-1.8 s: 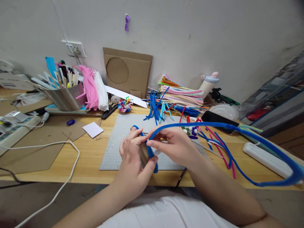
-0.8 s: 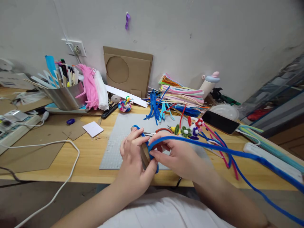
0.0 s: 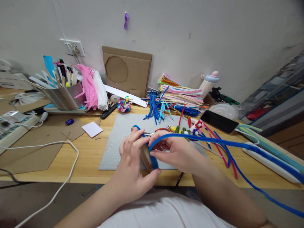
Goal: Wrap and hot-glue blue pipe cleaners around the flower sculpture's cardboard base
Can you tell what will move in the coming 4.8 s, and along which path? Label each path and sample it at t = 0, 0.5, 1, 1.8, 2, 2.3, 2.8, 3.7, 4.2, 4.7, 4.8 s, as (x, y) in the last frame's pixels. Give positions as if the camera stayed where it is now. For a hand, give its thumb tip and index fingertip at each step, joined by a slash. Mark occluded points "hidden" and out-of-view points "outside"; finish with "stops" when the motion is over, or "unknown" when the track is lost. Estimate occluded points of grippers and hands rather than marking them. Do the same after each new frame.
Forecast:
pipe-cleaner flower sculpture on a round cardboard base: (145, 156) (145, 155) (145, 155) (144, 155) (144, 155) (145, 155) (145, 155) (144, 151) (143, 150) (146, 152) (147, 152)
long blue pipe cleaner: (249, 148) (250, 152) (251, 153) (251, 150) (252, 161) (252, 153) (252, 159) (252, 155) (254, 149) (258, 143) (256, 138)
left hand: (154, 165)/(151, 140) (148, 161)/(149, 140) (145, 168)/(150, 139) (146, 166)/(150, 140) (147, 166)/(150, 140) (147, 165)/(150, 140) (147, 167)/(152, 140) (149, 157)/(146, 134) (150, 154)/(145, 131) (144, 154)/(143, 133) (141, 150)/(143, 133)
right hand: (153, 152)/(149, 150) (152, 150)/(148, 149) (151, 149)/(148, 149) (150, 148)/(148, 149) (151, 148)/(147, 149) (150, 148)/(147, 150) (150, 150)/(149, 151) (150, 152)/(150, 151) (153, 150)/(145, 144) (157, 150)/(148, 142) (157, 149)/(153, 148)

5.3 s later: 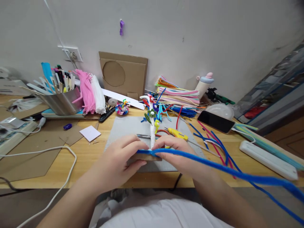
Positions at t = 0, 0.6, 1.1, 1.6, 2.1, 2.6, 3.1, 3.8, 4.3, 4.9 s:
pipe-cleaner flower sculpture on a round cardboard base: (151, 155) (147, 142) (145, 145) (145, 146) (144, 146) (145, 145) (143, 144) stops
long blue pipe cleaner: (249, 178) (214, 201) (199, 200) (148, 197) (154, 97) (156, 92) (146, 88) (142, 85) (143, 85) (140, 81)
left hand: (142, 158)/(149, 152) (141, 157)/(158, 153) (139, 162)/(148, 166) (136, 158)/(140, 159) (137, 156)/(143, 158) (138, 153)/(141, 158) (136, 153)/(138, 156) (135, 152)/(137, 155) (136, 152)/(138, 155) (135, 151)/(136, 153)
right hand: (154, 152)/(153, 153) (149, 145)/(151, 146) (148, 151)/(149, 153) (166, 163)/(151, 151) (163, 162)/(148, 153) (163, 155)/(146, 152) (166, 159)/(150, 149) (163, 156)/(168, 164) (156, 167)/(146, 150) (156, 160)/(147, 155)

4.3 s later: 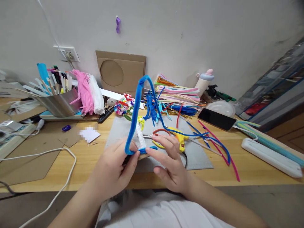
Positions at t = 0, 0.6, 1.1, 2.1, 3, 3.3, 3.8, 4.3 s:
right hand: (156, 168)/(145, 151) (156, 161)/(146, 156) (164, 161)/(164, 155) (168, 141)/(170, 144) (193, 144)/(192, 156) (204, 141)/(209, 156) (201, 139)/(202, 145) (177, 148)/(176, 150)

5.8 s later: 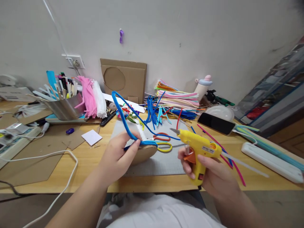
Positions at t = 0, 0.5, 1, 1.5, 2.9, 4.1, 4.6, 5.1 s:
pipe-cleaner flower sculpture on a round cardboard base: (143, 147) (142, 147) (142, 153) (142, 153) (146, 149) stops
long blue pipe cleaner: (114, 94) (118, 88) (130, 89) (132, 89) (129, 89) (127, 88) stops
yellow hot glue gun: (200, 149) (178, 155) (171, 156) (172, 155) (187, 153) (211, 151) (197, 141) (196, 148)
left hand: (138, 140)/(141, 141) (140, 132)/(143, 139) (147, 132)/(149, 139) (148, 132)/(152, 139) (147, 131)/(153, 135) (144, 132)/(146, 139) stops
right hand: (197, 156)/(188, 154) (173, 163)/(169, 163) (168, 167)/(166, 165) (168, 165)/(162, 156) (180, 161)/(177, 161) (201, 154)/(198, 155) (199, 145)/(194, 143) unknown

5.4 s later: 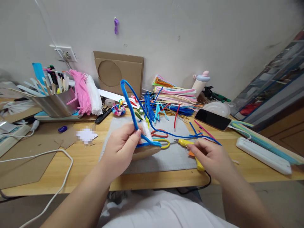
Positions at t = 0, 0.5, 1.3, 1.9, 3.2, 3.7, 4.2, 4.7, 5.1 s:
pipe-cleaner flower sculpture on a round cardboard base: (146, 145) (149, 142) (149, 147) (148, 148) (149, 150) stops
long blue pipe cleaner: (123, 83) (113, 91) (79, 130) (75, 131) (66, 160) (38, 176) (40, 184) (37, 174) (42, 182)
left hand: (141, 130)/(143, 138) (136, 144)/(140, 145) (122, 163)/(130, 162) (121, 166)/(129, 166) (123, 170)/(131, 172) (124, 169)/(129, 172) (125, 166)/(131, 169) (126, 168)/(130, 171) (127, 166)/(130, 170)
right hand: (187, 146)/(193, 155) (156, 151)/(151, 141) (159, 159)/(152, 160) (154, 158)/(150, 156) (152, 169)/(149, 159) (156, 167)/(148, 167) (155, 168)/(142, 169) stops

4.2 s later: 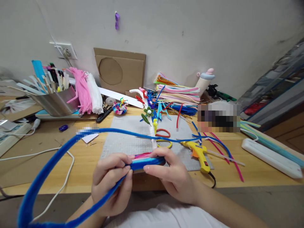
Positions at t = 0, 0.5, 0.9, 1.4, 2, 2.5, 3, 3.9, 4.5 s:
pipe-cleaner flower sculpture on a round cardboard base: (151, 152) (151, 152) (151, 152) (150, 150) (150, 150) (151, 146) (152, 148) (149, 146) (148, 145)
long blue pipe cleaner: (34, 189) (32, 178) (37, 186) (43, 171) (47, 168) (69, 159) (80, 165) (45, 157) (43, 162)
left hand: (126, 168)/(132, 172) (126, 170)/(131, 174) (128, 168)/(131, 173) (126, 161)/(126, 168) (128, 160)/(127, 167) (134, 159)/(135, 166) (137, 161)/(139, 167) (127, 155)/(127, 162) (126, 157)/(127, 163)
right hand: (157, 171)/(144, 172) (157, 172)/(143, 172) (158, 172)/(143, 171) (162, 163)/(158, 152) (161, 170)/(149, 155) (159, 169)/(146, 158) (159, 173)/(147, 158) (169, 152)/(158, 145) (155, 158)/(150, 145)

